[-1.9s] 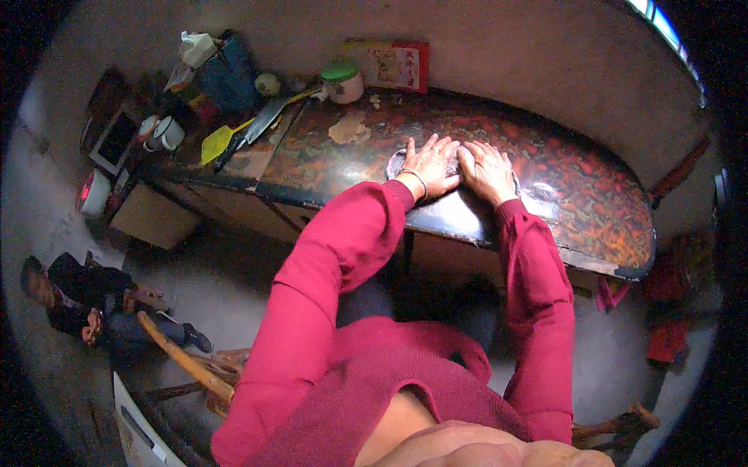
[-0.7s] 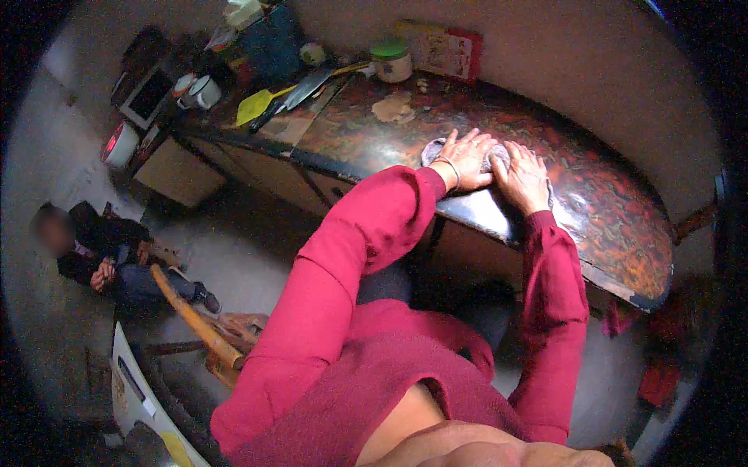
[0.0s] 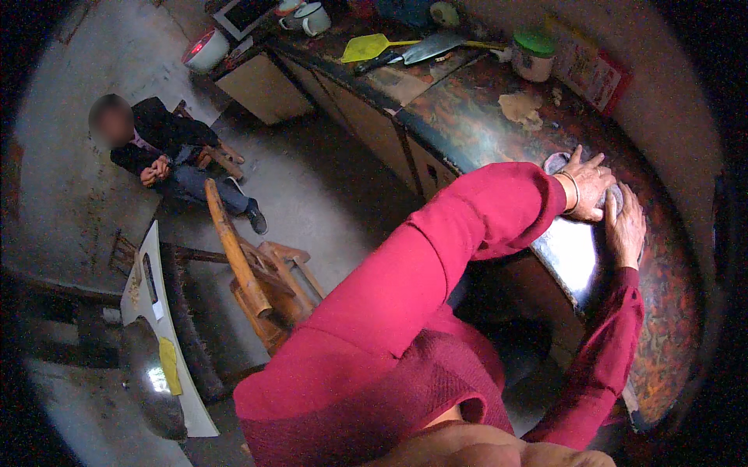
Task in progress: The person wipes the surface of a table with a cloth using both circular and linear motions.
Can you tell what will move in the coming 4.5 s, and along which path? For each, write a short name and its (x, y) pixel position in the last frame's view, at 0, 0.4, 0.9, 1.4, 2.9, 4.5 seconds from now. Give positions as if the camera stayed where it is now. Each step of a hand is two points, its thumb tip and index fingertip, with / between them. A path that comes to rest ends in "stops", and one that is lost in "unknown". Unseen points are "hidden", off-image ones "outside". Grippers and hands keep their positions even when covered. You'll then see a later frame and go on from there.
gray-purple cleaning cloth: (600, 190) (601, 196) (595, 205) (601, 192) (596, 206) (597, 202)
left hand: (601, 218)/(609, 182) (598, 218)/(609, 183) (589, 219)/(607, 179) (596, 201)/(608, 166) (587, 217)/(606, 184) (591, 213)/(607, 180)
right hand: (611, 196)/(624, 184) (607, 203)/(625, 190) (600, 203)/(621, 186) (606, 186)/(625, 177) (598, 208)/(621, 194) (601, 201)/(620, 185)

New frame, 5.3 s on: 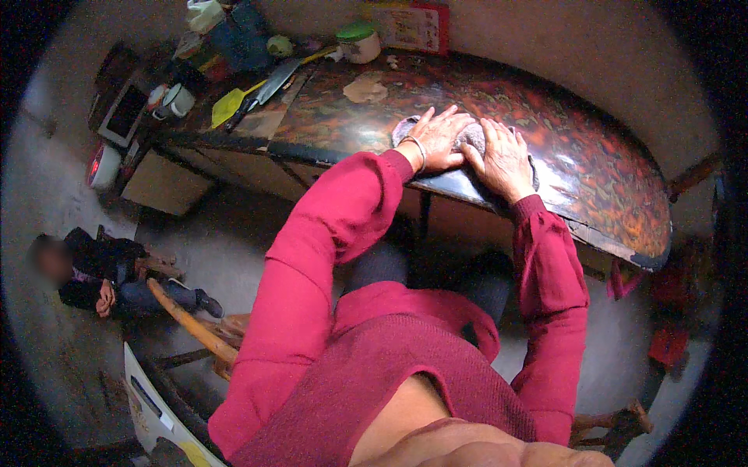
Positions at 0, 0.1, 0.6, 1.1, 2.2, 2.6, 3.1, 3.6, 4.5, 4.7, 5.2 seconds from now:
gray-purple cleaning cloth: (467, 144) (465, 143) (467, 121) (465, 150) (475, 161) (483, 134) (484, 140) (483, 148) (480, 158) (479, 158) (484, 133)
left hand: (462, 157)/(470, 120) (458, 157)/(468, 120) (464, 130)/(465, 98) (460, 162)/(471, 126) (464, 173)/(477, 141) (482, 136)/(479, 115) (485, 138)/(479, 124) (484, 135)/(475, 130) (475, 139)/(469, 136) (476, 137)/(468, 136) (476, 114)/(471, 116)
right hand: (465, 147)/(485, 118) (463, 147)/(483, 118) (466, 116)/(481, 98) (465, 154)/(486, 125) (496, 140)/(503, 147) (501, 109)/(502, 112) (504, 122)/(507, 123) (501, 120)/(506, 127) (497, 133)/(499, 138) (497, 129)/(498, 135) (502, 107)/(502, 112)

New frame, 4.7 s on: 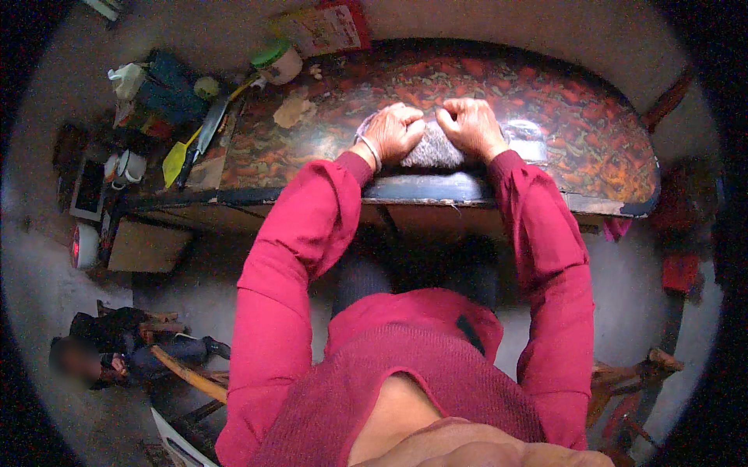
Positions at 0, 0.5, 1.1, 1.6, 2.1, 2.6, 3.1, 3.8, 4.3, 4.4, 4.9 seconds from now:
gray-purple cleaning cloth: (430, 146) (431, 117) (434, 145) (435, 116) (439, 138) (436, 122) (435, 128) (433, 115) (435, 136) (436, 138) (432, 116)
left hand: (421, 125)/(413, 126) (417, 99)/(412, 103) (426, 129)/(424, 123) (422, 96)/(417, 102) (428, 115)/(423, 115) (421, 108)/(418, 109) (424, 108)/(420, 106) (417, 106)/(416, 102) (421, 111)/(419, 110) (421, 112)/(420, 111) (416, 105)/(414, 99)
right hand: (442, 111)/(445, 116) (442, 85)/(445, 89) (446, 115)/(454, 119) (449, 87)/(453, 84) (455, 108)/(461, 115) (449, 85)/(453, 90) (454, 98)/(459, 105) (445, 77)/(448, 80) (454, 109)/(460, 117) (454, 109)/(460, 117) (446, 76)/(447, 79)

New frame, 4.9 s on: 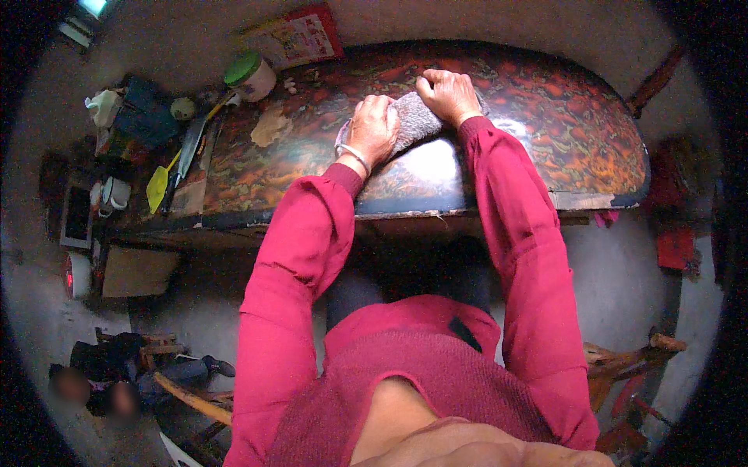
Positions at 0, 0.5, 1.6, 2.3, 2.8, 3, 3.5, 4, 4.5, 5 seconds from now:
gray-purple cleaning cloth: (410, 121) (413, 147) (415, 147) (414, 135) (418, 123) (417, 111) (420, 132) (419, 120) (416, 137) (412, 156)
left hand: (392, 112)/(391, 106) (398, 117)/(397, 118) (399, 118)/(399, 118) (423, 143)/(417, 106) (420, 107)/(410, 104) (415, 92)/(407, 94) (415, 113)/(408, 113) (413, 102)/(406, 101) (410, 117)/(403, 114) (402, 150)/(372, 116)
right hand: (421, 80)/(423, 82) (429, 116)/(434, 121) (430, 115)/(437, 121) (429, 102)/(433, 104) (424, 86)/(428, 88) (423, 78)/(431, 81) (429, 103)/(434, 104) (422, 85)/(428, 88) (423, 102)/(427, 107) (426, 125)/(433, 128)

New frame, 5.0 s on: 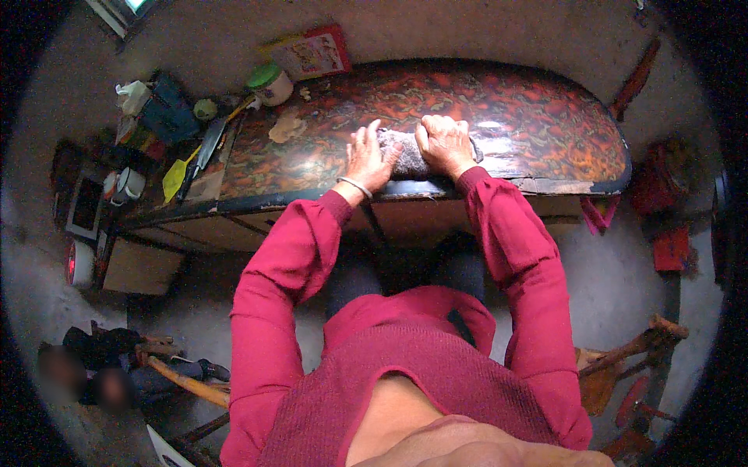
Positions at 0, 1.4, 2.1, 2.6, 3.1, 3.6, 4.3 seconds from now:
gray-purple cleaning cloth: (409, 154) (410, 140) (403, 114) (407, 144) (402, 117) (406, 134) (412, 117)
left hand: (400, 148)/(375, 120) (402, 126)/(407, 117) (400, 96)/(395, 94) (403, 127)/(400, 124) (395, 98)/(390, 99) (399, 112)/(393, 113) (402, 98)/(396, 100)
right hand: (420, 127)/(426, 131) (415, 126)/(422, 122) (412, 98)/(416, 96) (409, 120)/(421, 118) (408, 90)/(415, 95) (415, 107)/(424, 111) (419, 90)/(423, 95)

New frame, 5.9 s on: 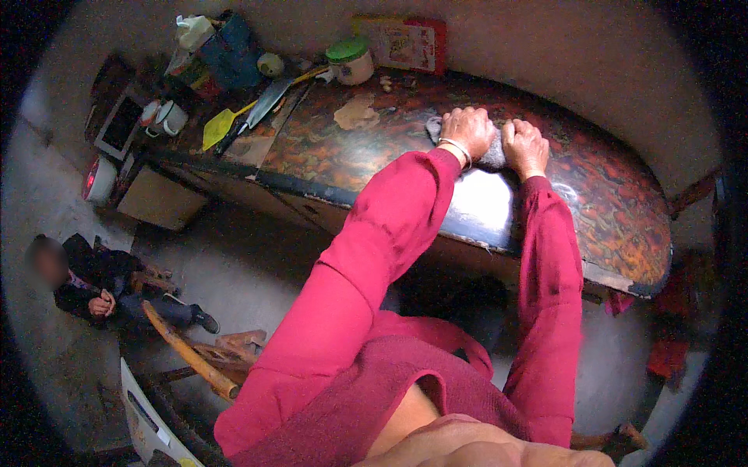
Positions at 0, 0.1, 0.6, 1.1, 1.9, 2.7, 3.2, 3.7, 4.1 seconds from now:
gray-purple cleaning cloth: (490, 147) (491, 147) (485, 175) (491, 139) (490, 157) (491, 155) (489, 183) (496, 156) (495, 167)
left hand: (488, 126)/(479, 123) (487, 129)/(479, 128) (482, 151)/(475, 147) (489, 113)/(482, 114) (488, 132)/(480, 129) (490, 133)/(481, 131) (486, 159)/(481, 154) (493, 130)/(486, 128) (492, 144)/(485, 140)
right hand: (509, 124)/(513, 129) (510, 130)/(514, 135) (504, 153)/(508, 155) (510, 116)/(511, 120) (510, 137)/(512, 143) (510, 136)/(513, 140) (508, 162)/(511, 166) (515, 133)/(517, 138) (511, 146)/(515, 149)

